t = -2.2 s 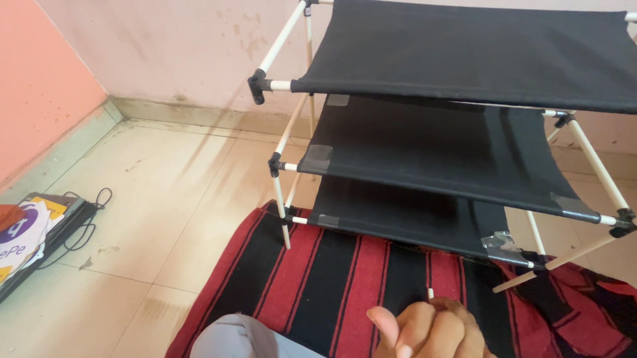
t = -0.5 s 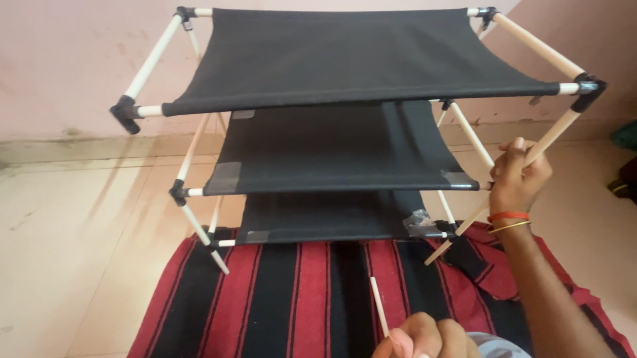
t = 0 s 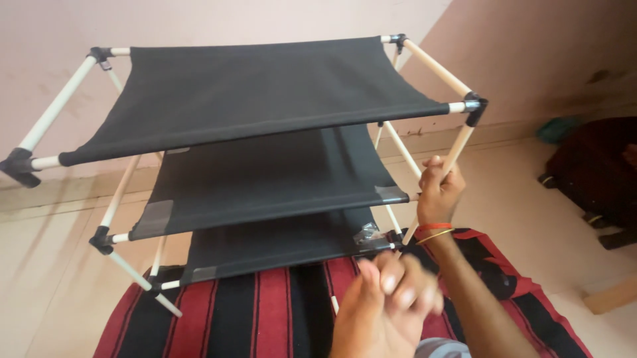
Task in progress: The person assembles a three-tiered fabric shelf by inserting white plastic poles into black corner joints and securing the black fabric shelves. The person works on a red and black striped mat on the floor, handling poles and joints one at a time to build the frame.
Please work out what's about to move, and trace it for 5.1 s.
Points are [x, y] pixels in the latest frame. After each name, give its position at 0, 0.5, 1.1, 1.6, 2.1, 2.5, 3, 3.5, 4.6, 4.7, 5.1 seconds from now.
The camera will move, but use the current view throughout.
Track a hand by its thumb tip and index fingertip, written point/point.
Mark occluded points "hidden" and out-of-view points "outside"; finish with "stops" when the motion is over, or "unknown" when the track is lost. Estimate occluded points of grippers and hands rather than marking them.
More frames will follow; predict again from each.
white plastic pole: [450, 161] [448, 157] [449, 157] [448, 159] [452, 156] [448, 154] [448, 153] [442, 154] [464, 153] [474, 155] [378, 300]
left hand: [345, 264]/[396, 285] [394, 208]/[483, 223] [404, 204]/[405, 199] [405, 205]/[406, 200] [403, 205]/[405, 199] stops
right hand: [436, 160]/[427, 167] [443, 161]/[426, 167] [458, 151]/[433, 154] [486, 108]/[457, 125] [499, 113]/[450, 128] [461, 152]/[439, 178] [451, 146]/[431, 161] [441, 138]/[444, 170] [443, 159]/[445, 181] [461, 158]/[459, 183] [374, 297]/[377, 313]

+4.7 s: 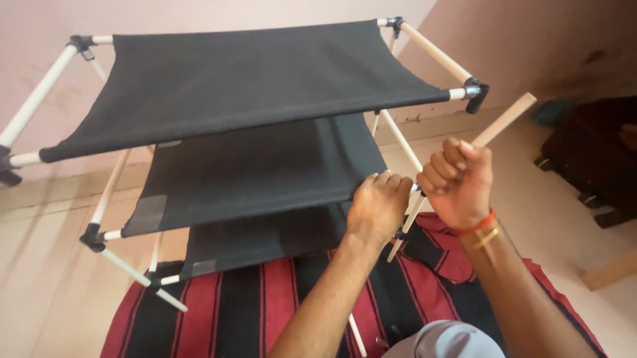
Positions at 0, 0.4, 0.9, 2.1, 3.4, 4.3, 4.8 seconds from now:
three-tier black fabric shelf rack: [264, 167] [267, 158] [265, 158] [262, 162] [259, 156] [251, 160] [244, 160]
white plastic pole: [480, 142] [381, 291] [359, 323] [345, 317] stops
left hand: [403, 194]/[405, 189] [404, 192]/[406, 186] [402, 194]/[404, 188] [409, 190]/[409, 178] [325, 210]/[322, 175] [92, 221]/[115, 239] [87, 223]/[111, 243]
right hand: [466, 146]/[464, 171] [377, 289]/[380, 304] [360, 294]/[361, 295] [428, 169]/[404, 167] [427, 166]/[403, 171] [158, 239]/[140, 209] [106, 242]/[128, 232]

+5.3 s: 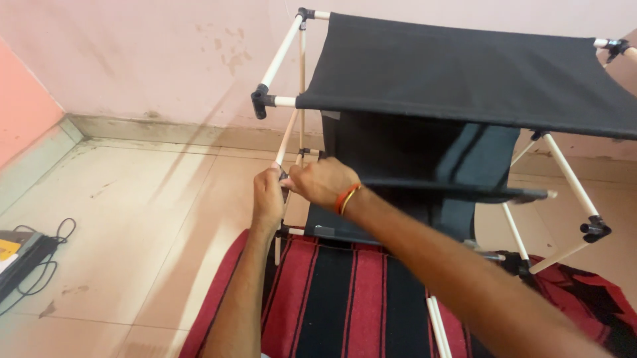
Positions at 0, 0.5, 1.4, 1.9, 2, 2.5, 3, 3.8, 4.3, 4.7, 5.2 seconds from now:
three-tier black fabric shelf rack: [418, 151] [415, 154] [418, 152] [426, 159] [421, 160] [423, 151] [424, 150] [436, 149] [406, 152] [446, 158] [419, 153]
white plastic pole: [283, 52] [283, 52] [283, 52] [283, 52] [283, 52] [283, 52] [277, 52] [286, 49] [275, 61] [303, 54] [303, 54]
black corner joint: [261, 100] [261, 100] [261, 100] [261, 100] [261, 100] [261, 100] [255, 100] [259, 96] [254, 121] [297, 96] [297, 96]
left hand: [273, 166]/[283, 186] [275, 166]/[283, 186] [254, 162]/[262, 180] [263, 164]/[272, 187] [262, 163]/[272, 187] [260, 163]/[271, 183] [237, 88]/[261, 104] [241, 85]/[265, 107] [237, 110]/[258, 122] [477, 140]/[495, 107] outside
right hand: [288, 184]/[305, 182] [289, 184]/[308, 181] [333, 175]/[342, 177] [326, 272]/[308, 244] [338, 270]/[321, 241] [292, 125]/[284, 88] [267, 110]/[284, 104] [289, 141]/[304, 124] [487, 139]/[493, 100] outside outside

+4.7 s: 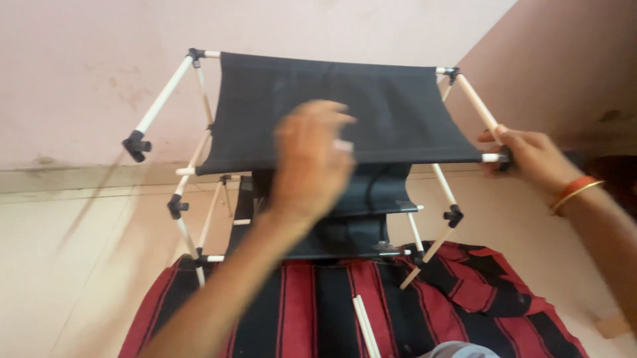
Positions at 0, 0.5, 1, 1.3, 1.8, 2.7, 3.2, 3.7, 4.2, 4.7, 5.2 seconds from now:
three-tier black fabric shelf rack: [343, 169] [320, 169] [327, 172] [326, 163] [326, 163] [323, 163] stops
white plastic pole: [410, 277] [410, 277] [410, 277] [410, 277] [410, 277] [421, 291] [413, 293] [408, 289] [414, 291] [415, 285] [411, 287]
white plastic pole: [201, 276] [201, 276] [201, 276] [201, 276] [201, 276] [209, 289] [213, 297] stops
left hand: [338, 155]/[342, 127] [477, 165]/[475, 160] [457, 188]/[444, 176] [389, 212]/[407, 186] [188, 243]/[157, 226] [200, 257]/[205, 257] stops
right hand: [502, 128]/[485, 140] [496, 141]/[477, 141] [499, 141]/[481, 141] [496, 160]/[488, 145] [433, 252]/[434, 239] [438, 250]/[427, 257] [431, 256]/[419, 263] [413, 263]/[414, 258] [418, 256]/[415, 255] [416, 263]/[412, 266] [418, 259]/[414, 266]

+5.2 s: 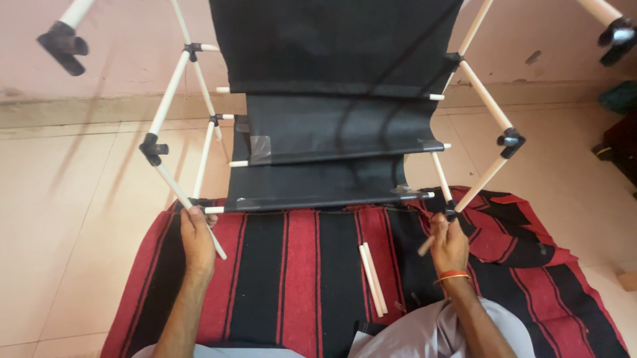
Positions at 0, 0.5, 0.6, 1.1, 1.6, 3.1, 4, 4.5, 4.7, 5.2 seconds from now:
white plastic pole: [429, 244] [432, 236] [430, 236] [428, 233] [426, 235] [380, 279] stops
white plastic pole: [217, 246] [216, 246] [217, 245] [218, 245] [219, 245] [216, 245] [212, 238] [293, 274] [378, 264] [389, 272]
left hand: [193, 208]/[206, 210] [193, 209]/[207, 211] [194, 209]/[208, 211] [195, 208]/[207, 211] [195, 209]/[209, 210] [197, 209]/[209, 209] [200, 207]/[205, 203] [204, 209]/[208, 206] [205, 208]/[204, 206] [206, 211]/[198, 198]
right hand: [442, 215]/[435, 221] [449, 216]/[439, 215] [448, 214]/[438, 212] [444, 215]/[432, 219] [443, 216]/[431, 222] [380, 284]/[383, 273] [229, 237]/[235, 215] [295, 266]/[295, 264] [377, 261]/[382, 253] [428, 230]/[451, 221]

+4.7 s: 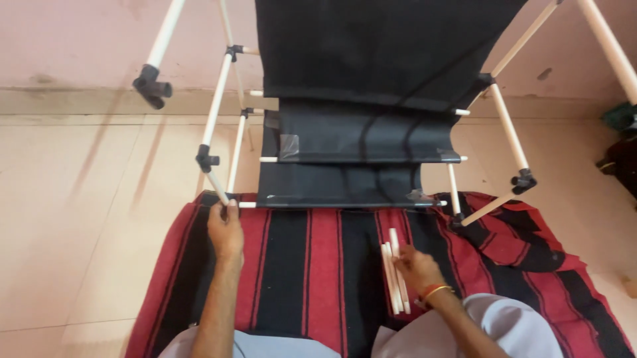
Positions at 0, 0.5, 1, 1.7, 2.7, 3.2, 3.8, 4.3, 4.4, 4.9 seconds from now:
three-tier black fabric shelf rack: [363, 107] [362, 110] [360, 110] [364, 130] [366, 112] [349, 113] [358, 120] [363, 111] stops
white plastic pole: [167, 30] [167, 30] [167, 30] [167, 30] [167, 30] [151, 117] [165, 149] [177, 178] [238, 169] [403, 258]
black corner joint: [151, 87] [151, 87] [151, 87] [151, 87] [151, 87] [107, 205] [129, 231] [232, 252] [262, 258] hidden
left hand: [233, 202]/[231, 200] [234, 205]/[225, 192] [245, 206]/[240, 196] [240, 208]/[231, 199] [164, 220]/[178, 201] [202, 220]/[173, 205] [160, 241]/[174, 225] [262, 256]/[263, 253] [295, 271]/[295, 259] [373, 309]/[377, 270]
right hand: [395, 260]/[400, 253] [449, 232]/[472, 224] [442, 221]/[447, 213] [446, 224]/[458, 211] [317, 144]/[310, 137] [175, 27]/[198, 38] [174, 32]/[197, 44] [206, 139]/[196, 90] [248, 200]/[238, 178] [390, 269]/[383, 280]

